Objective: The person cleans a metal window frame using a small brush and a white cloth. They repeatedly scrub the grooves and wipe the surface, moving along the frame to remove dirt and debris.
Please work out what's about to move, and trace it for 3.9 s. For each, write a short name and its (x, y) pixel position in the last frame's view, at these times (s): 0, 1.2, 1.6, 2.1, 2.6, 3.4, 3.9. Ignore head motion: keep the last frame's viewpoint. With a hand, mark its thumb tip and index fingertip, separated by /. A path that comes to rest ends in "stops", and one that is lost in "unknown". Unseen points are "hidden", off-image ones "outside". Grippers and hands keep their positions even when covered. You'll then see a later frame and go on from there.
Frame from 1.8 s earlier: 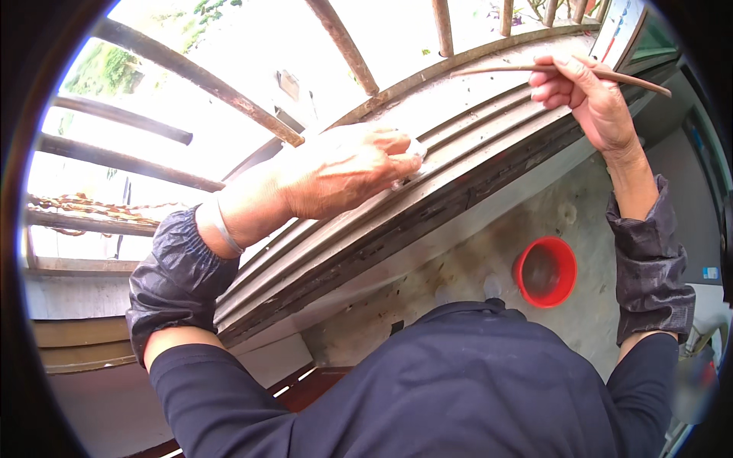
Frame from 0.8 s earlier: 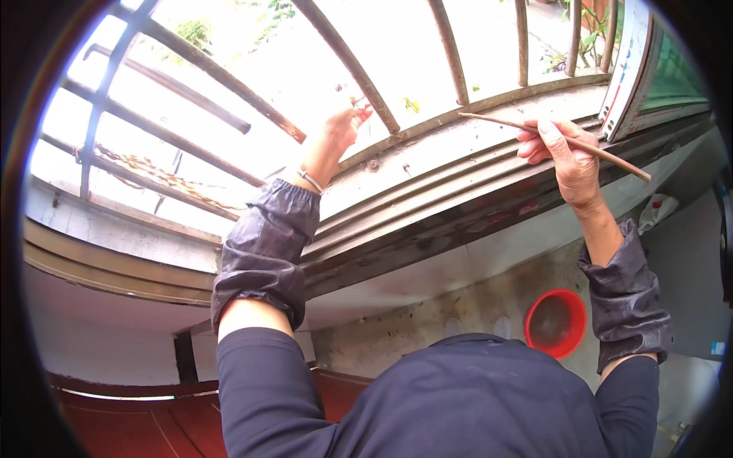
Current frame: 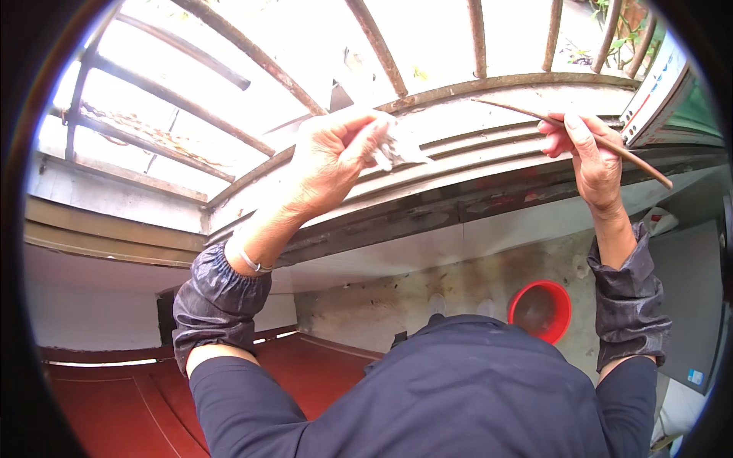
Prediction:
thin pointed wooden stick: (576, 129) (635, 143) (647, 163) (668, 180) (670, 194) (666, 153) (653, 133)
crumpled white cloth: (395, 147) (508, 123) (546, 105) (579, 91) (580, 103) (595, 117) (592, 124)
left hand: (385, 126)/(394, 124) (485, 125)/(497, 125) (443, 67)/(447, 66) (573, 87)/(574, 80) (573, 99)/(578, 105) (587, 114)/(590, 112) (578, 119)/(577, 116)
right hand: (572, 117)/(549, 110) (647, 143)/(629, 128) (658, 162)/(644, 147) (676, 180)/(665, 166) (678, 193)/(668, 179) (647, 130)/(640, 135) (632, 116)/(626, 126)

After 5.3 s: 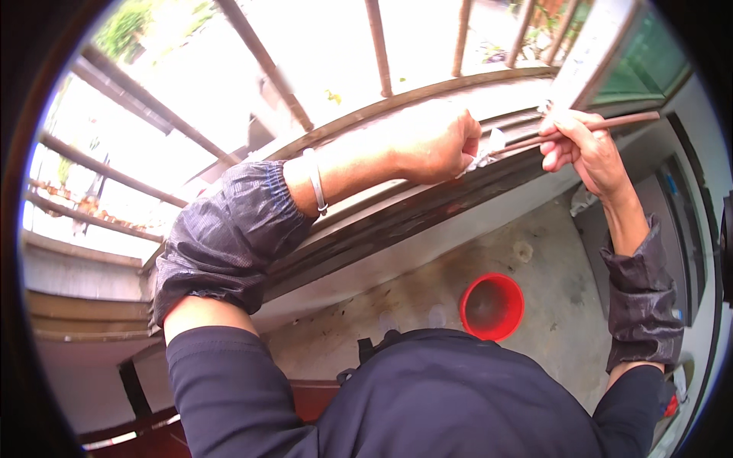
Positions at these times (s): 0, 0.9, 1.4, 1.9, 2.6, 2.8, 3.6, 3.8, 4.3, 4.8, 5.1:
thin pointed wooden stick: (567, 133) (199, 266) (140, 311) (144, 321) (143, 313) (129, 297) (156, 269) (168, 301) (154, 329) (156, 327) (125, 325)
crumpled white cloth: (486, 149) (194, 305) (150, 336) (149, 335) (143, 337) (148, 333) (119, 333) (108, 345) (136, 380) stops
left hand: (461, 159)/(458, 154) (189, 313)/(183, 313) (166, 349)/(150, 346) (158, 345)/(141, 337) (162, 351)/(138, 338) (156, 344)/(145, 331) (112, 341)/(110, 337) (109, 364)/(106, 359) (139, 397)/(135, 392) stops
right hand: (559, 114)/(542, 132) (182, 270)/(199, 281) (131, 336)/(146, 334) (137, 343)/(147, 339) (135, 341)/(145, 333) (125, 334)/(135, 331) (135, 313)/(144, 304) (152, 336)/(152, 332) (146, 345)/(141, 343) (146, 346)/(145, 340) (128, 348)/(136, 343)

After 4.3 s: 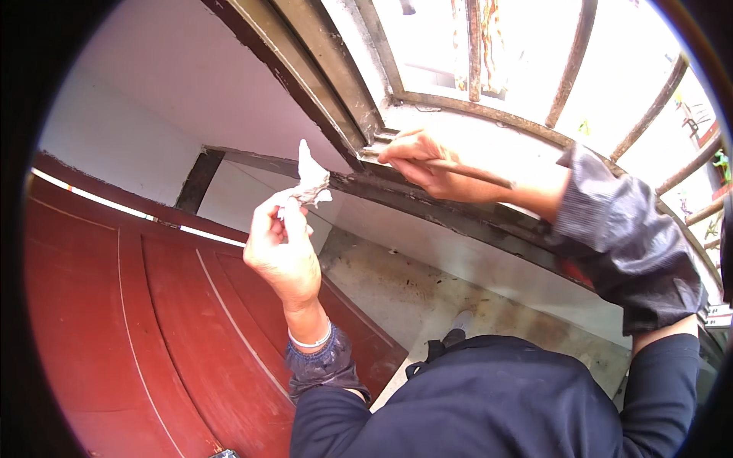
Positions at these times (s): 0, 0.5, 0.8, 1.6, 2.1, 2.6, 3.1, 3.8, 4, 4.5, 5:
thin pointed wooden stick: (441, 165) (428, 164) (403, 127) (453, 144) (641, 166) (705, 276) (707, 293) (705, 286) (705, 268) (706, 244) (703, 247)
crumpled white cloth: (308, 183) (314, 182) (309, 183) (318, 176) (391, 151) (500, 160) (654, 218) (629, 213) (572, 186) (372, 123) (390, 124)
left hand: (287, 203)/(286, 194) (293, 199)/(294, 192) (292, 203)/(292, 195) (299, 195)/(300, 188) (367, 158)/(369, 151) (477, 155)/(475, 150) (648, 206)/(642, 196) (622, 206)/(630, 205) (560, 182)/(560, 176) (361, 113)/(359, 114) (378, 126)/(369, 127)
right hand: (402, 167)/(389, 159) (386, 167)/(382, 160) (375, 148)/(385, 153) (399, 156)/(392, 153) (629, 172)/(605, 173) (698, 269)/(687, 265) (709, 291)/(702, 281) (708, 285)/(702, 273) (711, 274)/(706, 259) stops

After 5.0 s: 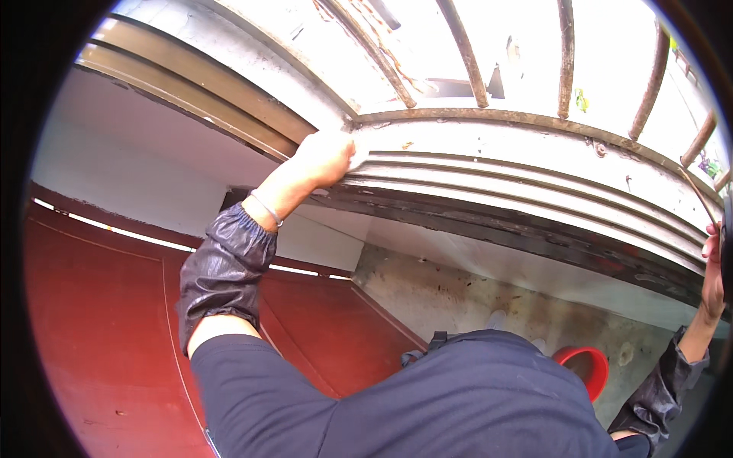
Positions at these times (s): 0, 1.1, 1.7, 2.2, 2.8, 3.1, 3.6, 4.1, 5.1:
thin pointed wooden stick: (703, 203) (700, 209) (480, 89) (360, 114) (323, 113) (293, 131) (295, 109) (304, 90) (383, 192)
crumpled white cloth: (357, 153) (342, 159) (451, 171) (455, 171) (459, 174) (465, 174) (457, 170) (456, 168) (340, 214)
left hand: (348, 157)/(344, 158) (337, 161)/(338, 160) (442, 174)/(443, 163) (451, 179)/(448, 170) (457, 179)/(452, 168) (456, 182)/(455, 172) (453, 175)/(451, 168) (451, 175)/(450, 168) (325, 224)/(338, 190)
right hand: (720, 233)/(712, 217) (720, 240)/(712, 219) (447, 105)/(435, 110) (333, 140)/(340, 145) (311, 149)/(328, 150) (300, 167)/(318, 161) (286, 152)/(313, 151) (285, 115)/(300, 120) (361, 205)/(337, 204)

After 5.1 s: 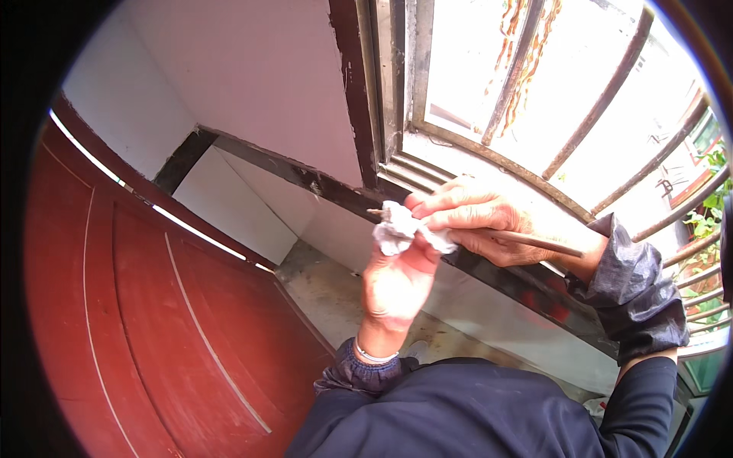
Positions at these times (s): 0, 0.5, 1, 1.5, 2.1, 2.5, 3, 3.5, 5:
thin pointed wooden stick: (487, 232) (393, 271) (414, 267) (502, 243) (537, 222) (537, 215) (585, 217) (615, 200) (634, 219)
crumpled white cloth: (403, 230) (331, 276) (349, 262) (445, 216) (494, 198) (494, 190) (537, 181) (486, 185) (423, 89)
left hand: (386, 236)/(402, 198) (320, 286)/(321, 261) (330, 276)/(341, 240) (413, 212)/(439, 179) (480, 198)/(487, 172) (474, 194)/(490, 158) (519, 184)/(531, 173) (481, 200)/(488, 184) (412, 80)/(413, 76)
right hand: (452, 234)/(430, 223) (390, 165)/(394, 159) (437, 153)/(437, 154) (619, 230)/(619, 233) (610, 209)/(606, 205) (617, 215)/(607, 199) (602, 262)/(607, 213) (638, 210)/(620, 198) (648, 229)/(638, 221)

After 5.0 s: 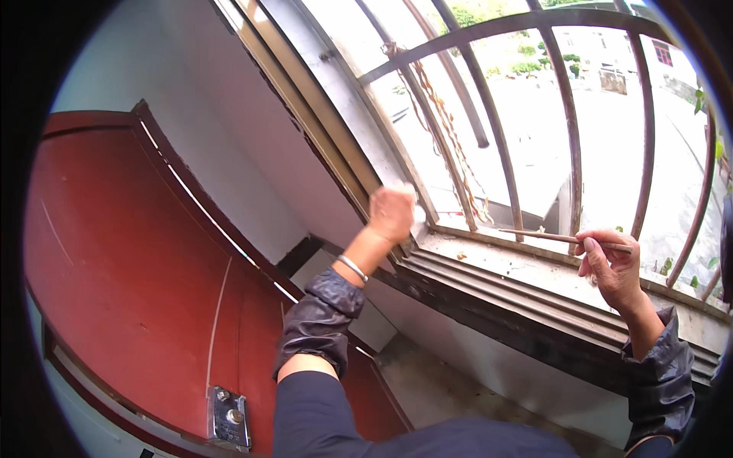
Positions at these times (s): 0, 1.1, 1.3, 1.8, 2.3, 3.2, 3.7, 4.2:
thin pointed wooden stick: (567, 239) (563, 251) (562, 256) (561, 260) (563, 257) (562, 262) stops
crumpled white cloth: (415, 208) hidden hidden (411, 239) (409, 243) (383, 182) (392, 194) (356, 140)
left hand: (406, 205)/(407, 202) (350, 180)/(354, 178) (388, 232)/(389, 230) (397, 251)/(404, 247) (399, 244)/(399, 243) (379, 201)/(385, 196) (392, 213)/(397, 207) (364, 153)/(368, 147)
right hand: (588, 240)/(578, 239) (580, 257)/(569, 249) (575, 263)/(565, 253) (571, 264)/(563, 255) (570, 259)/(562, 252) (568, 265)/(562, 260) stops

